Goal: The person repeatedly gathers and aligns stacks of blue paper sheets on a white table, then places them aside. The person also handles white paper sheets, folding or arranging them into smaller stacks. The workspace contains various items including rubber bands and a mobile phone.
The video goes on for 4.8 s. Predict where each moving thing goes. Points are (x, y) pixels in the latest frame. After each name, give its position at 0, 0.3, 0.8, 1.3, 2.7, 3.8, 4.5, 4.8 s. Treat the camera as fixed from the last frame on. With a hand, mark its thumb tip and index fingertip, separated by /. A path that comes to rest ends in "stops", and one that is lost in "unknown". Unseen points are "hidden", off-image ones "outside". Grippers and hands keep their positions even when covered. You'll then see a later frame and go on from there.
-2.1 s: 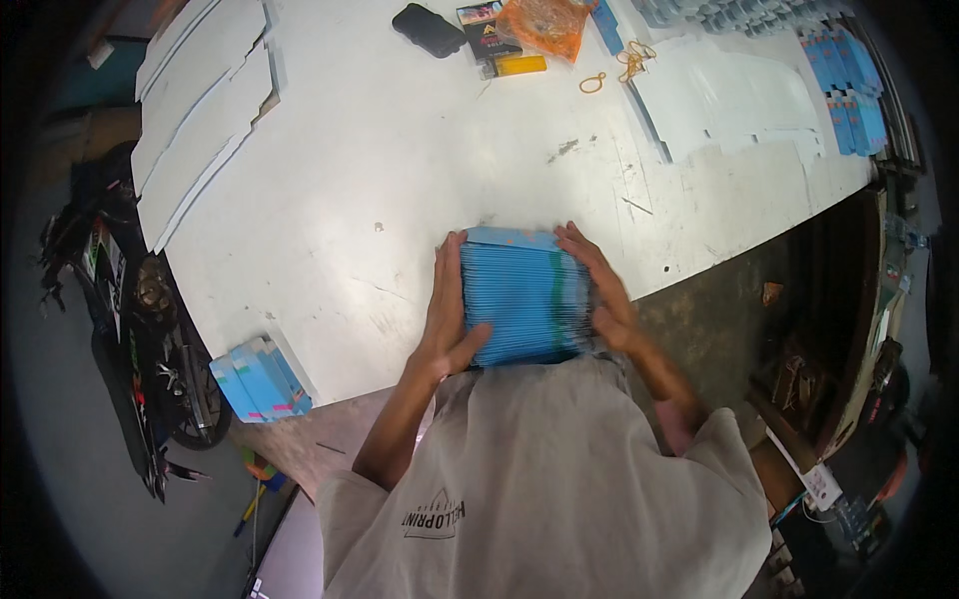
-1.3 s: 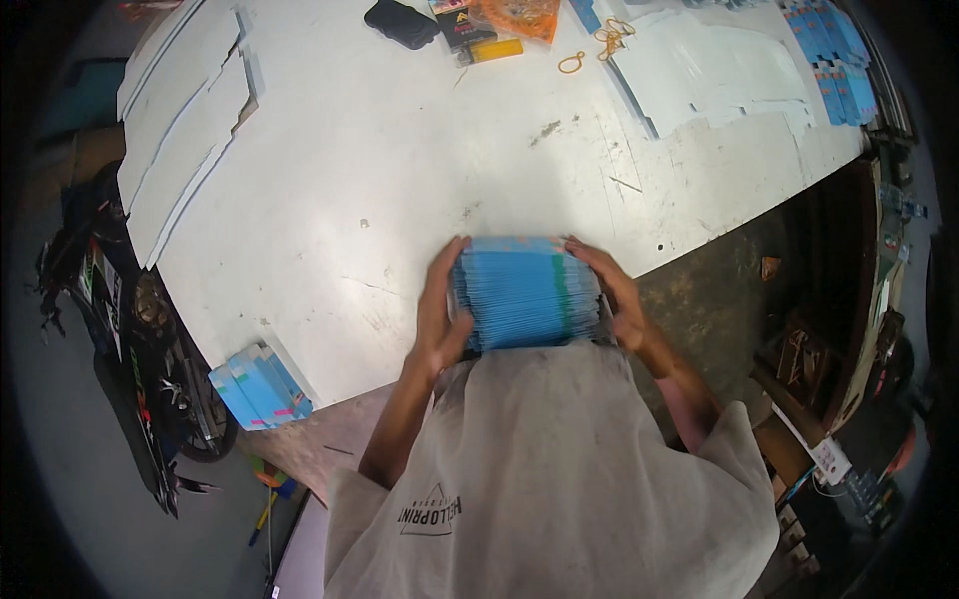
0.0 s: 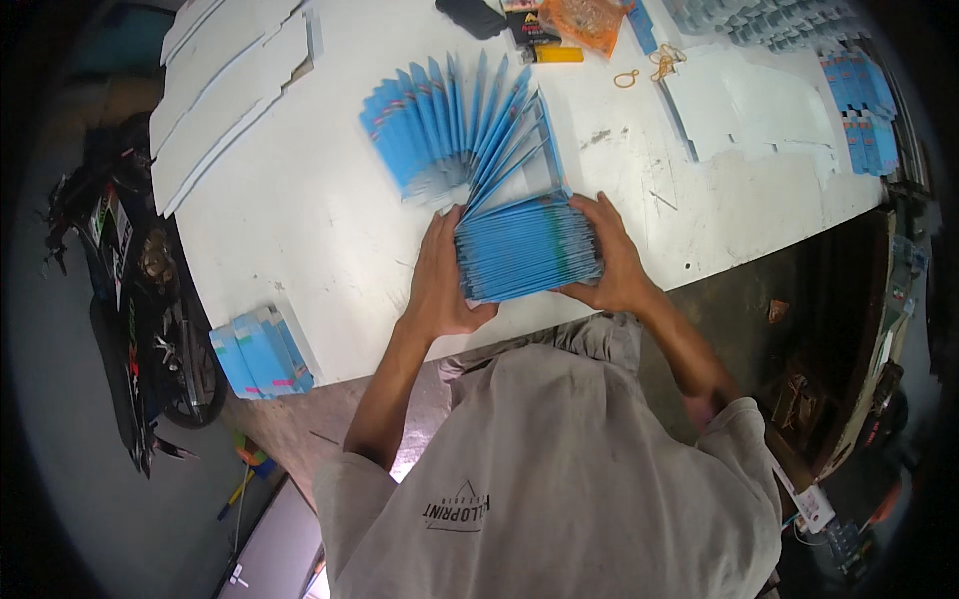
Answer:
stack of blue folded paper cartons: (524, 244) (529, 248) (516, 236) (509, 206) (520, 234) (506, 223) (501, 223) (508, 231)
left hand: (488, 295)/(450, 206) (491, 303)/(462, 212) (489, 335)/(471, 223) (392, 151)/(339, 146) (517, 167)/(487, 121) (451, 134)/(463, 145) (446, 197)/(406, 141) (470, 228)/(422, 172)
right hand: (553, 284)/(572, 193) (572, 258)/(583, 181) (573, 195)/(570, 175) (582, 169)/(582, 157) (546, 147)/(535, 147) (572, 178)/(577, 102) (573, 151)/(528, 104) (571, 185)/(541, 127)

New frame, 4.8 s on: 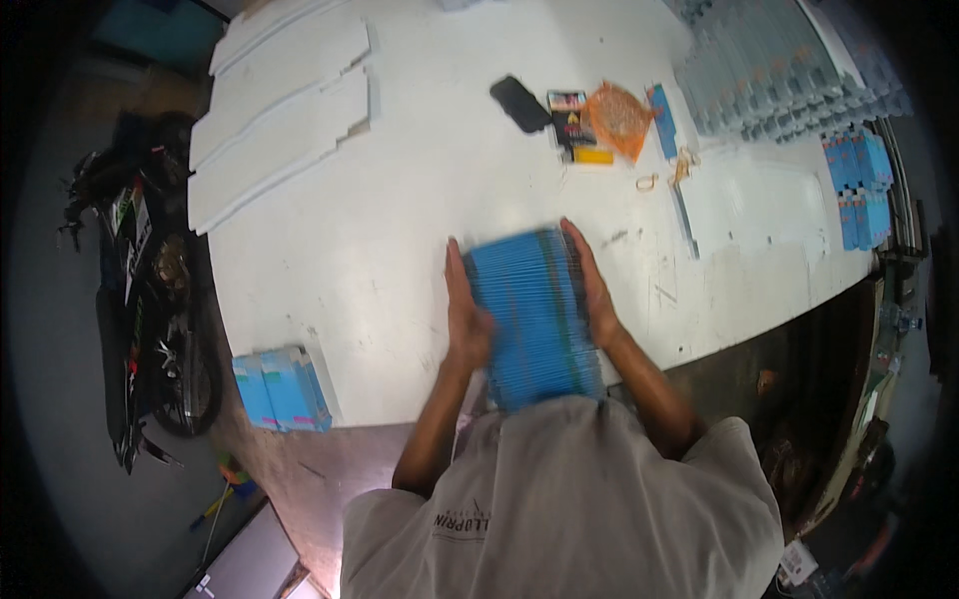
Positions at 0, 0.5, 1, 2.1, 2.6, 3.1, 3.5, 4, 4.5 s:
stack of blue folded paper cartons: (532, 314) (534, 321) (539, 335) (537, 333) (541, 359) (540, 343) (542, 357) (539, 350) (540, 338)
left hand: (500, 309)/(460, 251) (503, 326)/(456, 259) (508, 371)/(465, 296) (494, 300)/(476, 258) (495, 387)/(465, 311) (491, 366)/(461, 298) (518, 425)/(477, 327) (524, 392)/(465, 313) (513, 384)/(471, 313)
right hand: (591, 283)/(567, 221) (597, 312)/(574, 235) (595, 366)/(589, 274) (571, 291)/(573, 235) (642, 367)/(590, 294) (594, 359)/(592, 269) (625, 395)/(595, 305) (585, 381)/(585, 296) (574, 374)/(592, 292)

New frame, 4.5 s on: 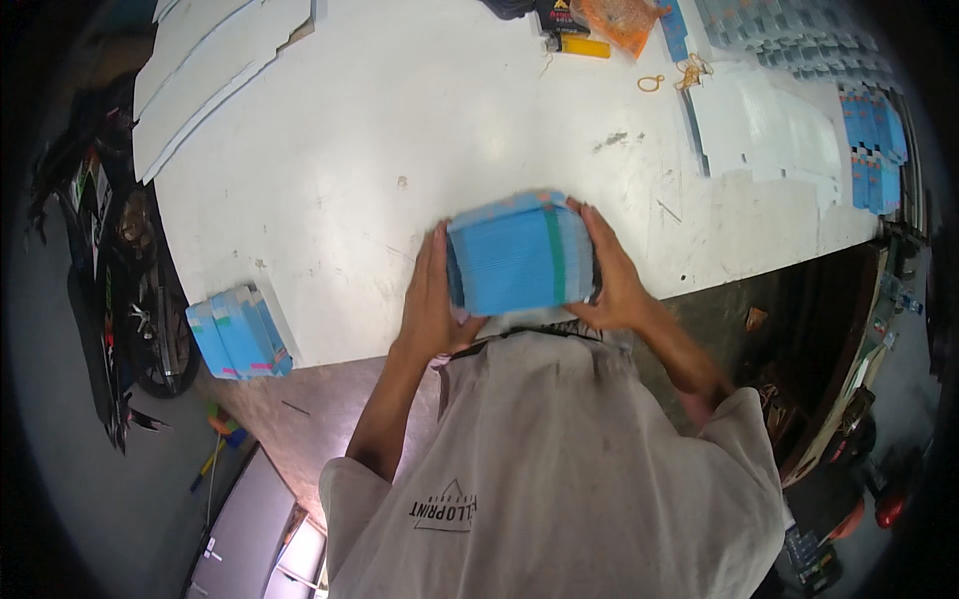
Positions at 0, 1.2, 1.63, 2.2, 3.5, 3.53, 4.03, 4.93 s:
stack of blue folded paper cartons: (520, 256) (511, 211) (511, 207) (512, 210) (502, 222) (503, 223) (492, 206) (493, 202)
left hand: (489, 310)/(436, 227) (487, 250)/(468, 176) (509, 251)/(483, 181) (507, 229)/(488, 153) (490, 230)/(490, 178) (491, 230)/(488, 179) (478, 199)/(468, 172) (507, 234)/(474, 181)
right hand: (561, 299)/(584, 203) (556, 238)/(538, 153) (539, 235)/(509, 167) (533, 223)/(500, 129) (549, 254)/(525, 225) (549, 255)/(525, 226) (561, 261)/(557, 230) (557, 286)/(582, 245)

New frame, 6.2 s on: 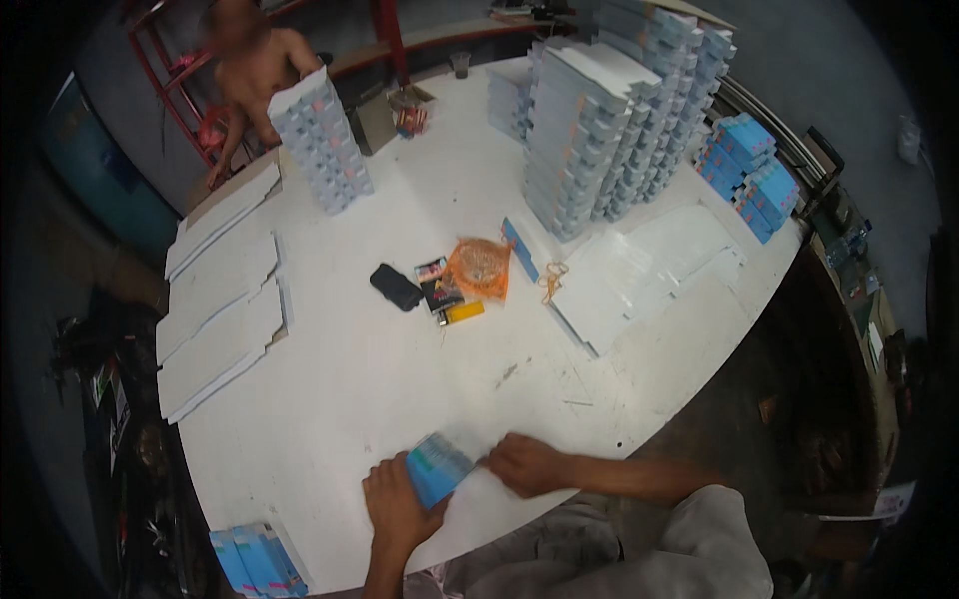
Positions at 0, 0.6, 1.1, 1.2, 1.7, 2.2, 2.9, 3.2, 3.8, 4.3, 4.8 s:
stack of blue folded paper cartons: (432, 472) (419, 472) (417, 463) (419, 461) (446, 448) (433, 464) (462, 455) (481, 455) (474, 454) stops
yellow rubber band: (482, 463) (459, 459) (430, 482) (433, 479) hidden hidden hidden hidden hidden hidden hidden
left hand: (445, 497)/(403, 456) (440, 488)/(400, 450) (431, 476)/(401, 443) (426, 474)/(404, 443) (459, 469)/(417, 419) (407, 510)/(349, 445) (424, 538)/(378, 452) (484, 500)/(420, 472) (461, 498)/(412, 475) stops
right hand: (501, 476)/(480, 464) (476, 494)/(451, 418) (465, 516)/(451, 442) (472, 521)/(454, 451) (542, 427)/(539, 393) (484, 479)/(471, 406) (516, 469)/(521, 383) (535, 476)/(545, 430) (540, 465)/(538, 445) (532, 465)/(531, 447) (526, 468)/(528, 449)

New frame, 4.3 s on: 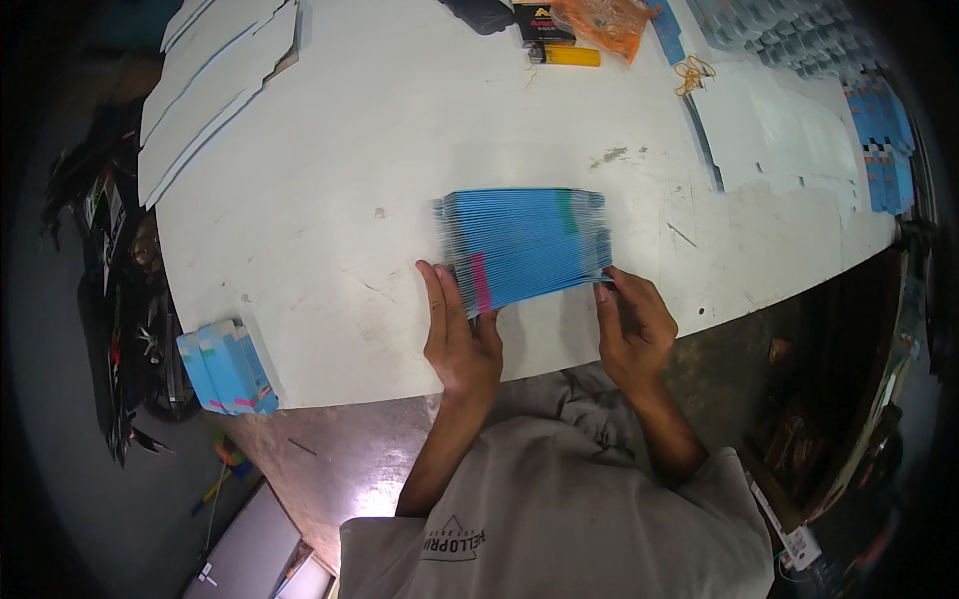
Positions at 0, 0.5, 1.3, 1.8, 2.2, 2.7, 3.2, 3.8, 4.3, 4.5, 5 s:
stack of blue folded paper cartons: (524, 246) (522, 246) (516, 239) (515, 239) (534, 226) (524, 233) (505, 244) (501, 248) (509, 244) (507, 237) (501, 241)
left hand: (491, 299)/(437, 263) (486, 301)/(439, 266) (474, 293)/(438, 260) (480, 294)/(437, 260) (439, 298)/(399, 202) (439, 358)/(404, 184) (444, 314)/(393, 190) (446, 293)/(387, 216) (421, 344)/(369, 218) (393, 359)/(358, 215) (510, 289)/(459, 220)
right hand: (602, 291)/(610, 268) (592, 291)/(606, 268) (586, 281)/(587, 267) (588, 284)/(587, 266) (625, 230)/(626, 149) (600, 261)/(602, 158) (583, 265)/(599, 163) (594, 270)/(645, 199) (580, 293)/(642, 183) (585, 290)/(630, 175) (559, 291)/(598, 220)

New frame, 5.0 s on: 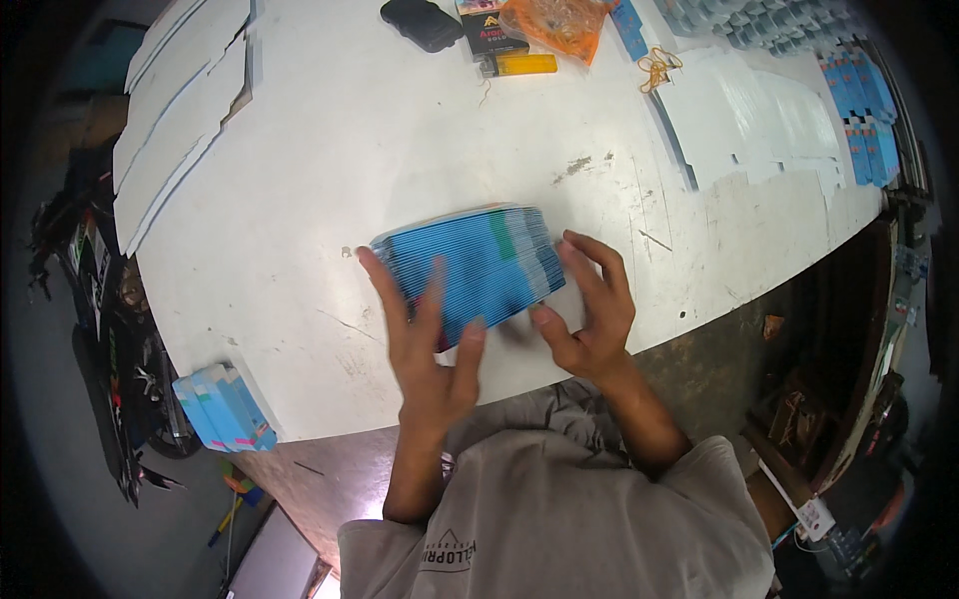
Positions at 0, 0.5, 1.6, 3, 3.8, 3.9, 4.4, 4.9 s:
stack of blue folded paper cartons: (468, 271) (466, 266) (473, 267) (463, 281) (479, 267) (479, 265) (483, 255) (488, 255)
left hand: (480, 319)/(422, 255) (486, 296)/(469, 253) (490, 295)/(473, 244) (351, 382)/(350, 240) (506, 297)/(432, 226) (508, 298)/(433, 226) (497, 294)/(446, 253) (501, 285)/(448, 251)
right hand: (531, 312)/(566, 237) (517, 313)/(550, 255) (518, 297)/(547, 254) (542, 283)/(543, 177) (498, 322)/(491, 325) (500, 321)/(491, 325) (514, 307)/(499, 312) (484, 330)/(475, 341)

